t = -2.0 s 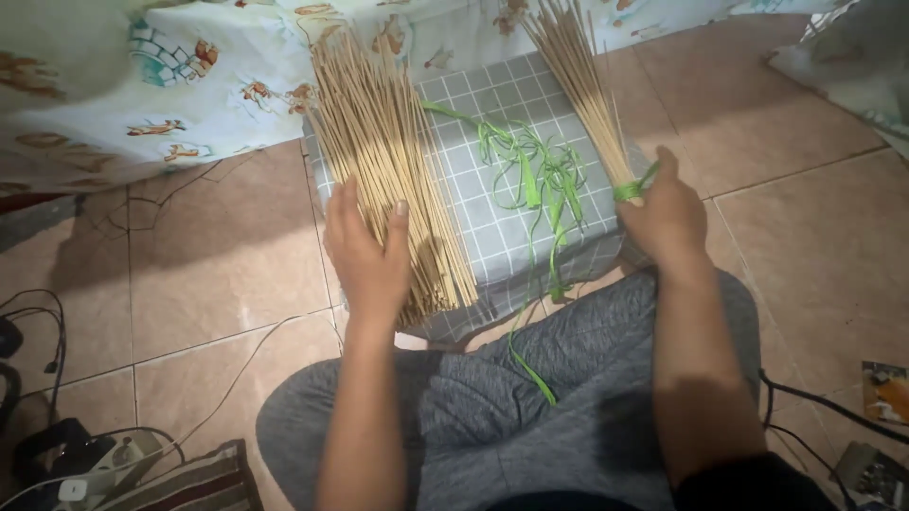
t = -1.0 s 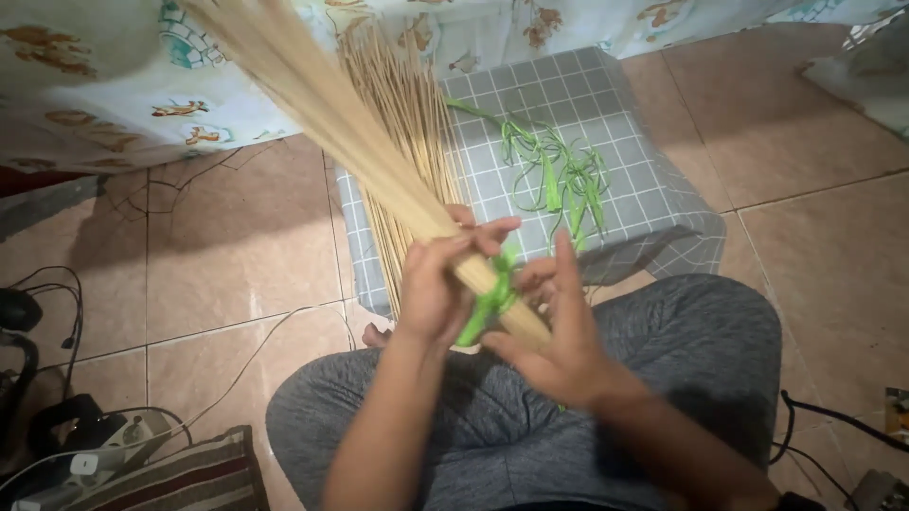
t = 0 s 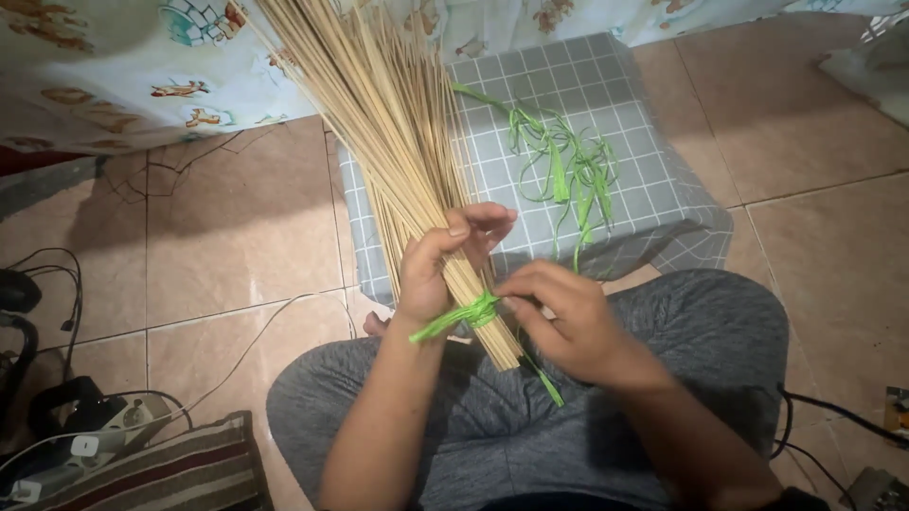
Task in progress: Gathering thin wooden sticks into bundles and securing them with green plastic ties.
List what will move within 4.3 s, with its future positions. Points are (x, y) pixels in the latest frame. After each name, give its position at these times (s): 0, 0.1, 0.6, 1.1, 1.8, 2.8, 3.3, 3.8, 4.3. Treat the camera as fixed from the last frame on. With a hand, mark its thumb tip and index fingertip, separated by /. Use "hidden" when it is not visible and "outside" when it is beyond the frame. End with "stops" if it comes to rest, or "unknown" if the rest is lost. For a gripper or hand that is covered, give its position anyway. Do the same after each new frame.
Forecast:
bundle of thin wooden sticks: (384, 163) (386, 159) (411, 169) (426, 171) (353, 168) (265, 171) (396, 152) (468, 152) (459, 135)
green plastic tie: (472, 312) (471, 314) (469, 321) (490, 329) (501, 287) (606, 156) (537, 132) stops
left hand: (459, 229)/(453, 246) (466, 229)/(462, 248) (474, 229)/(474, 246) (496, 243)/(508, 245) (439, 211)/(457, 239) (400, 210)/(416, 205) (498, 231)/(510, 230) (521, 203)/(489, 200) (481, 188)/(450, 127)
right hand: (505, 298)/(493, 293) (499, 300)/(490, 291) (498, 311)/(485, 304) (514, 338)/(516, 338) (557, 214)/(524, 210) (591, 151)/(596, 130) (497, 324)/(489, 271) (501, 288)/(493, 259) (549, 241)/(569, 196)

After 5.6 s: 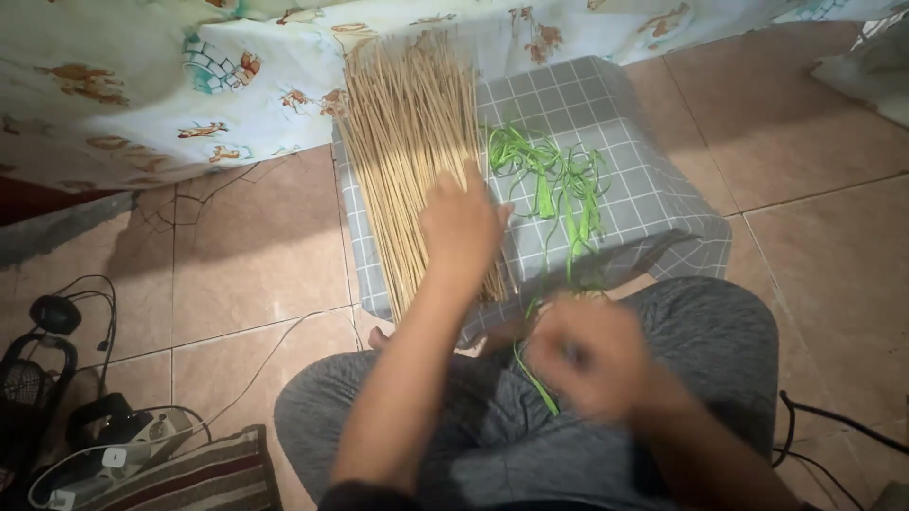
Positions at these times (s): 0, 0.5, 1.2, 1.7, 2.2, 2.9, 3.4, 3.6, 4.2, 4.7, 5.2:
left hand: (506, 203)/(462, 158) (421, 234)/(392, 218) (397, 231)/(378, 220) (397, 240)/(364, 235) (406, 225)/(387, 228) (401, 214)/(383, 214) (407, 217)/(384, 214) (405, 214)/(381, 209) (407, 212)/(388, 205) (403, 212)/(382, 198) (405, 206)/(381, 197)

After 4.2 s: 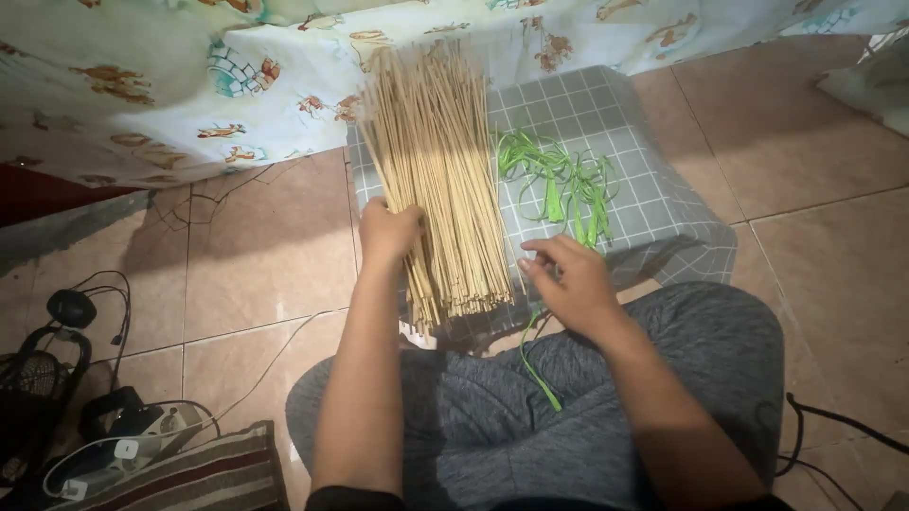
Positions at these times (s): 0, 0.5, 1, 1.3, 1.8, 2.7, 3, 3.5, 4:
bundle of thin wooden sticks: (395, 192) (390, 188) (391, 188) (391, 189) (389, 191) (596, 109) (607, 109) (605, 95) (591, 99)
left hand: (418, 214)/(399, 207) (414, 214)/(394, 200) (416, 208)/(393, 200) (410, 209)/(383, 200) (416, 206)/(404, 242) (571, 238)/(577, 231) (588, 212)/(583, 206) (557, 209)/(550, 215) (558, 207)/(548, 223)
right hand: (526, 264)/(522, 248) (522, 271)/(517, 254) (521, 273)/(516, 255) (520, 276)/(514, 257) (518, 278)/(510, 260) (504, 179)/(517, 96) (525, 145)/(532, 146) (522, 159)/(534, 138) (521, 169)/(525, 152)

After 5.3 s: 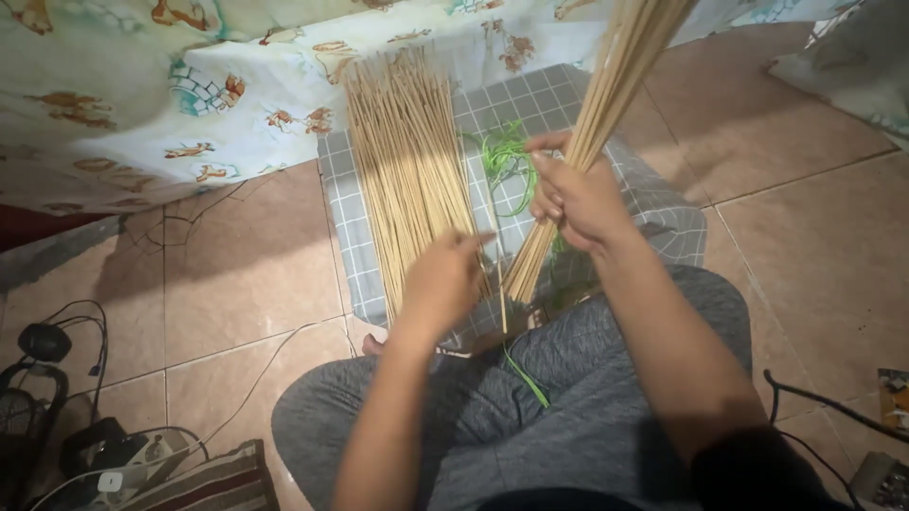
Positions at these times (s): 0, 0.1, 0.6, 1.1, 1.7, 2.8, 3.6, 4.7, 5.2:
bundle of thin wooden sticks: (587, 142) (588, 140) (638, 122) (611, 111) (602, 124) stops
single thin wooden stick: (497, 241) (497, 241) (458, 171) (458, 136) (506, 191) hidden hidden hidden hidden
small handful of wooden sticks: hidden hidden hidden hidden hidden hidden (373, 207) (368, 209) (347, 199)
left hand: (473, 271)/(491, 237) (482, 259)/(493, 239) (463, 243)/(455, 233) (482, 205)/(485, 196) (503, 223)/(507, 207) (500, 278)/(493, 208) (387, 241)/(374, 230) (380, 232)/(369, 222) (355, 214)/(373, 214)
right hand: (536, 154)/(524, 144) (540, 155)/(527, 145) (563, 170)/(559, 147) (519, 155)/(513, 147) (509, 161)/(488, 155) (503, 173)/(508, 166) (495, 176)/(501, 169) (505, 174)/(511, 167) (505, 173)/(511, 167)

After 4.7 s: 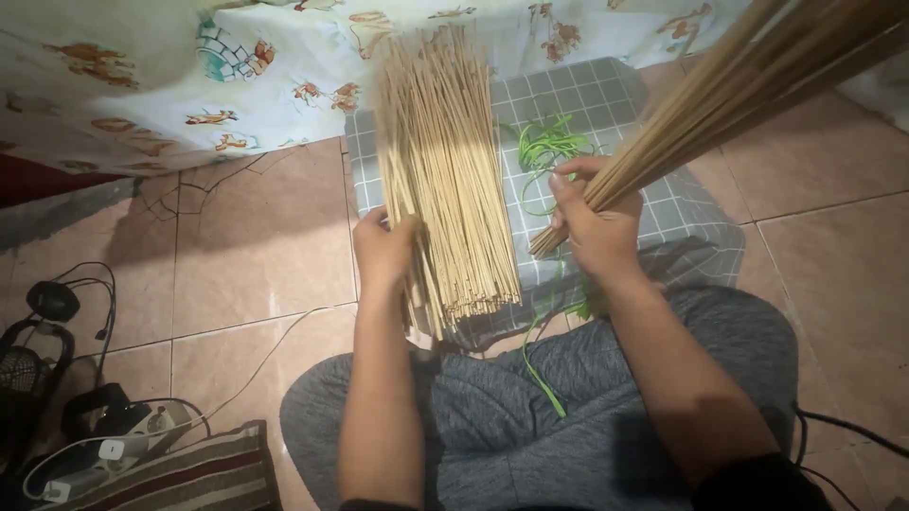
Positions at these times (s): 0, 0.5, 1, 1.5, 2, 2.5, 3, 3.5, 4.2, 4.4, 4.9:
bundle of thin wooden sticks: (665, 131) (664, 132) (681, 126) (672, 115) (635, 117) (656, 117) (623, 104) (638, 112) (627, 110) (672, 122) (622, 150)
small handful of wooden sticks: (401, 199) (383, 188) (316, 127) (552, 106) hidden hidden hidden hidden hidden hidden hidden
left hand: (412, 225)/(400, 212) (391, 204)/(409, 205) (436, 224)/(459, 193) (551, 193)/(559, 197) (567, 217)/(574, 173) (586, 235)/(570, 237) (570, 217)/(563, 222) (565, 215)/(563, 226) (577, 220)/(567, 216) (592, 241)/(583, 225) (588, 300)/(567, 310)
right hand: (556, 177)/(562, 171) (556, 177)/(563, 170) (576, 154)/(576, 157) (559, 168)/(556, 167) (545, 171)/(531, 180) (551, 175)/(594, 135) (533, 175)/(550, 156) (536, 182)/(555, 152) (543, 171)/(548, 156) (585, 141)/(588, 124) (559, 188)/(555, 143)

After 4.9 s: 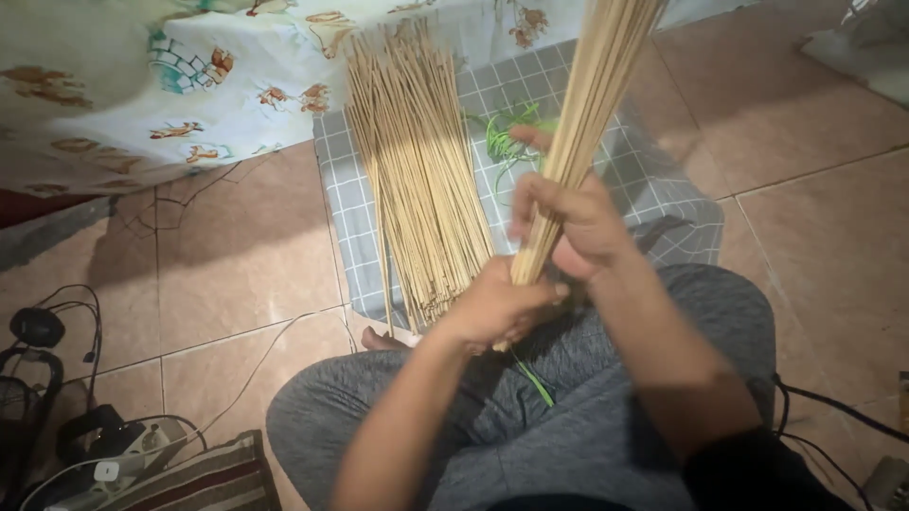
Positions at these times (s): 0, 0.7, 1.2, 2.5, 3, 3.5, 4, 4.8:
bundle of thin wooden sticks: (579, 135) (424, 149) (468, 152) (363, 159) (275, 178) (270, 164) (239, 230) (481, 233)
green plastic tie: hidden (547, 187) (521, 236) (550, 99) (475, 202) (483, 181) (498, 170) (458, 137)
left hand: (559, 289)/(539, 300) (497, 238)/(503, 248) (519, 253)/(518, 248) (445, 222)/(468, 247) (467, 212)/(507, 205) (437, 241)/(393, 194) (479, 253)/(485, 243) (491, 263)/(474, 221)
right hand: (518, 178)/(514, 132) (572, 192)/(562, 171) (538, 223)/(535, 214) (607, 167)/(626, 117) (481, 308)/(468, 280) (485, 294)/(501, 285) (503, 281)/(517, 265) (510, 220)/(509, 211)

